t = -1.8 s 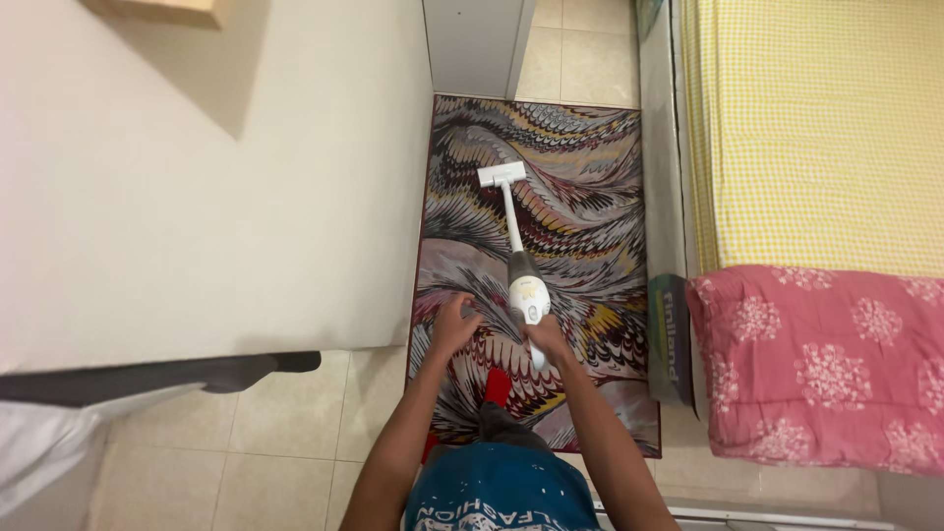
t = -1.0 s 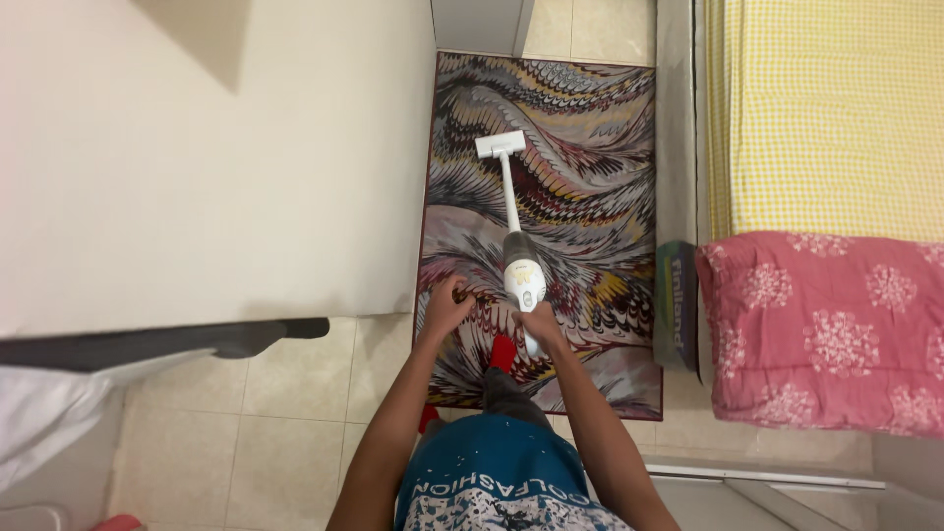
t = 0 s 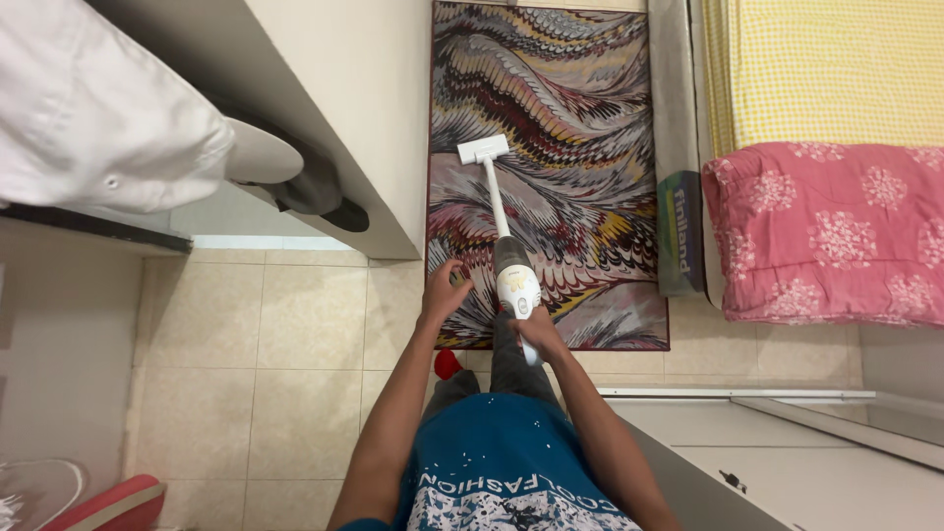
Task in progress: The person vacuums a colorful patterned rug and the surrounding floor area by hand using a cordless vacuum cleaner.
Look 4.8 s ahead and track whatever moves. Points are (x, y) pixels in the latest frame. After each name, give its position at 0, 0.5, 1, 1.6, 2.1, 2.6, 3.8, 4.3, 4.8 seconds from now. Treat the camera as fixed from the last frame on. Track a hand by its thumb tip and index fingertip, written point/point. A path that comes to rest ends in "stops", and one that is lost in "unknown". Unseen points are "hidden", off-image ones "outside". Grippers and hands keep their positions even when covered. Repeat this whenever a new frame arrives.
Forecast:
white cordless stick vacuum cleaner: (509, 252) (520, 205) (534, 167) (527, 162) (529, 163) (513, 197) (495, 202) (495, 157) (489, 205)
left hand: (471, 282)/(459, 263) (476, 249)/(463, 233) (492, 217)/(480, 202) (491, 215)/(478, 201) (491, 218)/(478, 202) (477, 238)/(466, 218) (484, 255)/(475, 234) (482, 223)/(473, 201) (474, 259)/(471, 240)
right hand: (511, 326)/(514, 327) (524, 275)/(524, 272) (541, 237)/(541, 239) (537, 234)/(538, 235) (538, 234)/(539, 238) (522, 265)/(520, 258) (501, 274)/(501, 274) (499, 222)/(499, 224) (494, 276)/(494, 280)

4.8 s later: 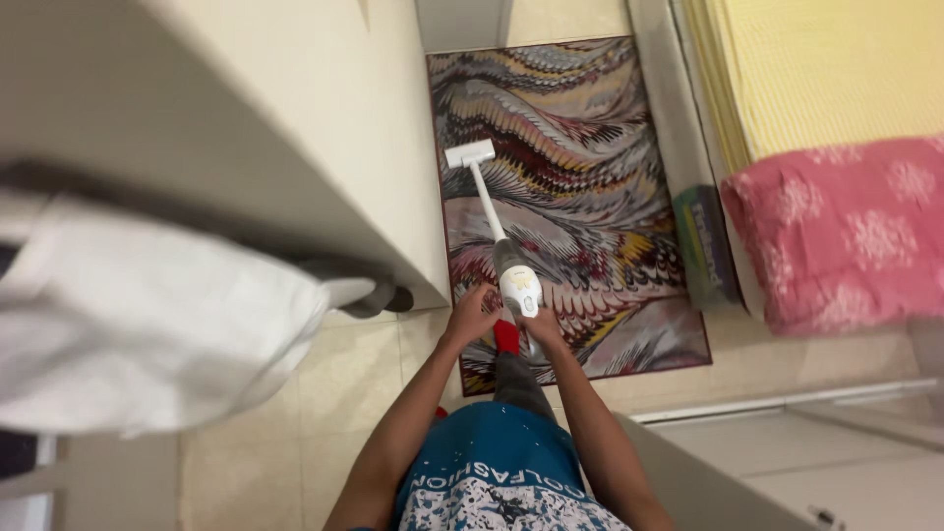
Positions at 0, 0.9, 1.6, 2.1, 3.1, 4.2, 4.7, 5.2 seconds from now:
white cordless stick vacuum cleaner: (506, 254) (507, 331) (518, 223) (524, 220) (514, 332) (576, 230) (588, 294) (556, 358)
left hand: (500, 309)/(494, 290) (491, 361)/(489, 337) (506, 275)/(498, 255) (506, 271)/(498, 253) (471, 356)/(470, 335) (536, 280)/(531, 264) (555, 325)/(551, 309) (510, 385)/(514, 366)
right hand: (518, 322)/(518, 326) (517, 407)/(520, 412) (527, 285)/(528, 290) (536, 281)/(537, 288) (504, 398)/(505, 405) (578, 271)/(577, 289) (590, 356)/(591, 366) (545, 425)/(544, 436)

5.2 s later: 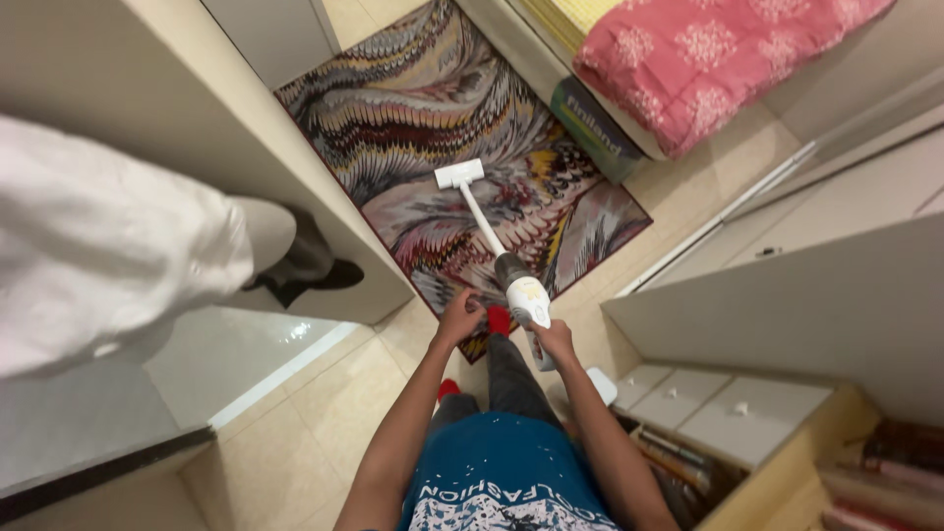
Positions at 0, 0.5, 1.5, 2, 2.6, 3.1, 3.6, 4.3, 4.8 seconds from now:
white cordless stick vacuum cleaner: (510, 267) (502, 260) (501, 153) (513, 186) (521, 318) (517, 322) (535, 255) (548, 156) (546, 167)
left hand: (484, 309)/(480, 293) (471, 302)/(468, 287) (481, 204)/(473, 196) (496, 223)/(488, 211) (482, 343)/(487, 324) (478, 343)/(481, 326) (495, 293)/(492, 276) (517, 191)/(512, 181) (520, 206)/(516, 199)
right hand: (529, 326)/(532, 336) (516, 315)/(519, 322) (517, 202)/(522, 211) (532, 240)/(534, 247) (519, 385)/(519, 392) (509, 385)/(510, 399) (535, 313)/(534, 324) (553, 206)/(554, 214) (549, 217)/(553, 231)

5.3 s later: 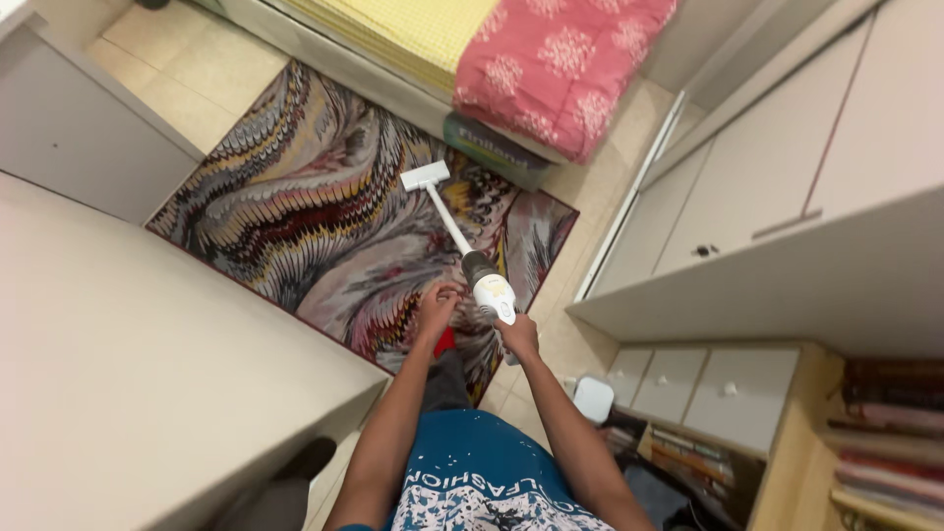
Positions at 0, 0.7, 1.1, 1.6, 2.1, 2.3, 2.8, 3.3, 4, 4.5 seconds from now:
white cordless stick vacuum cleaner: (476, 265) (499, 354) (498, 324) (481, 212) (460, 143) (456, 122) (427, 86) (384, 49) (397, 69) (430, 107)
left hand: (458, 293)/(458, 285) (470, 376)/(469, 362) (471, 338)/(469, 325) (460, 239)/(454, 234) (442, 187)/(433, 186) (442, 154)/(435, 154) (413, 122)/(405, 126) (386, 105)/(376, 107) (403, 118)/(392, 120) (429, 139)/(418, 141)
right hand: (497, 323)/(503, 331) (512, 424)/(515, 431) (517, 386)/(522, 397) (516, 263)/(526, 272) (503, 184)/(510, 189) (500, 161)/(510, 167) (473, 119)/(480, 115) (424, 83)/(436, 86) (440, 107)/(447, 111) (480, 144)/(484, 148)

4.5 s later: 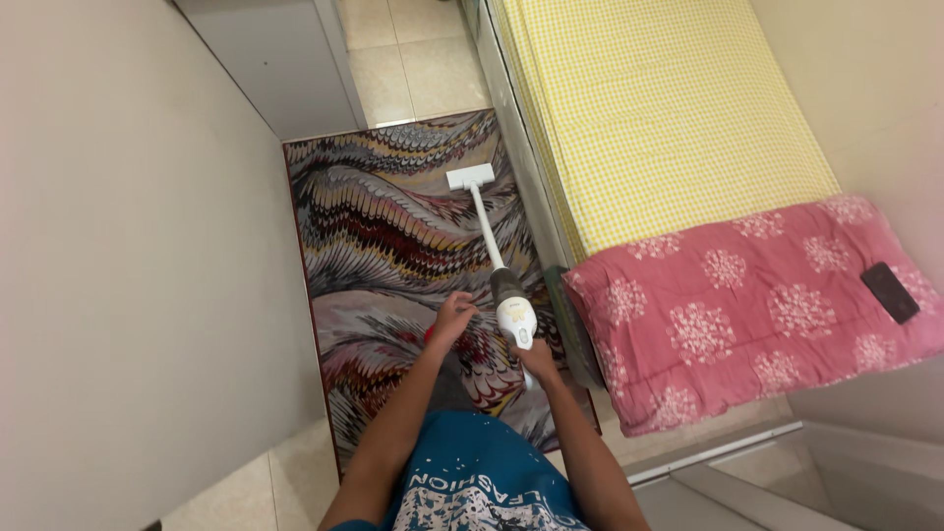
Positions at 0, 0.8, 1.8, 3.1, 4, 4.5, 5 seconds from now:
white cordless stick vacuum cleaner: (504, 283) (497, 328) outside outside (569, 529) (637, 503) (705, 470)
left hand: (477, 307)/(471, 296) (458, 331)/(456, 320) outside outside (513, 505)/(526, 484) (585, 480)/(598, 466) (661, 449)/(674, 435)
right hand: (511, 350)/(513, 354) (504, 385)/(508, 399) outside outside outside (579, 524)/(573, 527) (647, 484)/(641, 488)

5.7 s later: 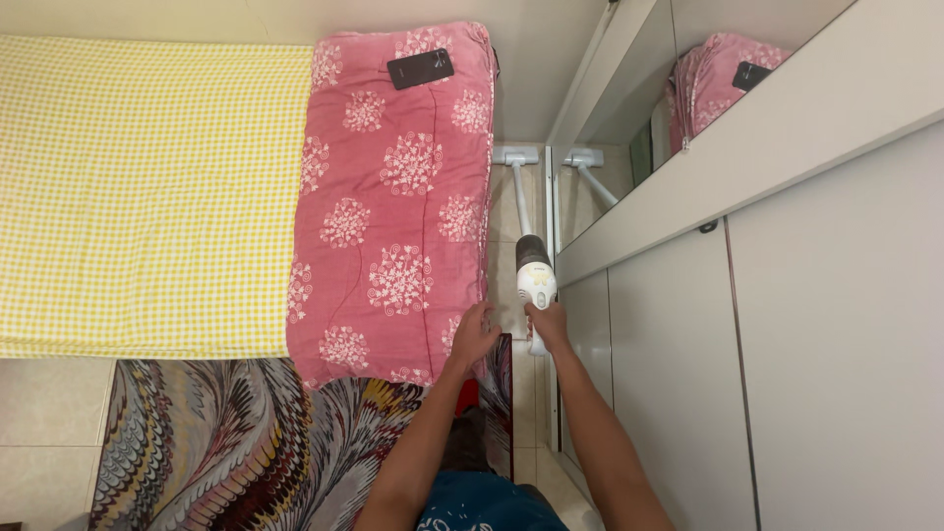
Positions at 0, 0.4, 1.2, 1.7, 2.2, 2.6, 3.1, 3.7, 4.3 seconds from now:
white cordless stick vacuum cleaner: (531, 249) (536, 280) (553, 413) (555, 496) (549, 521) (550, 466) (549, 348) (539, 252) (537, 276)
left hand: (497, 328)/(491, 308) (497, 344)/(492, 324) (518, 468)/(511, 443) outside/(518, 516) outside (506, 514)/(502, 483) (515, 378)/(507, 346) (509, 299)/(503, 275) (511, 324)/(502, 298)
right hand: (527, 310)/(528, 314) (533, 342)/(534, 348) (555, 485)/(556, 490) outside outside outside (548, 407)/(551, 414) (535, 310)/(538, 317) (534, 336)/(535, 342)

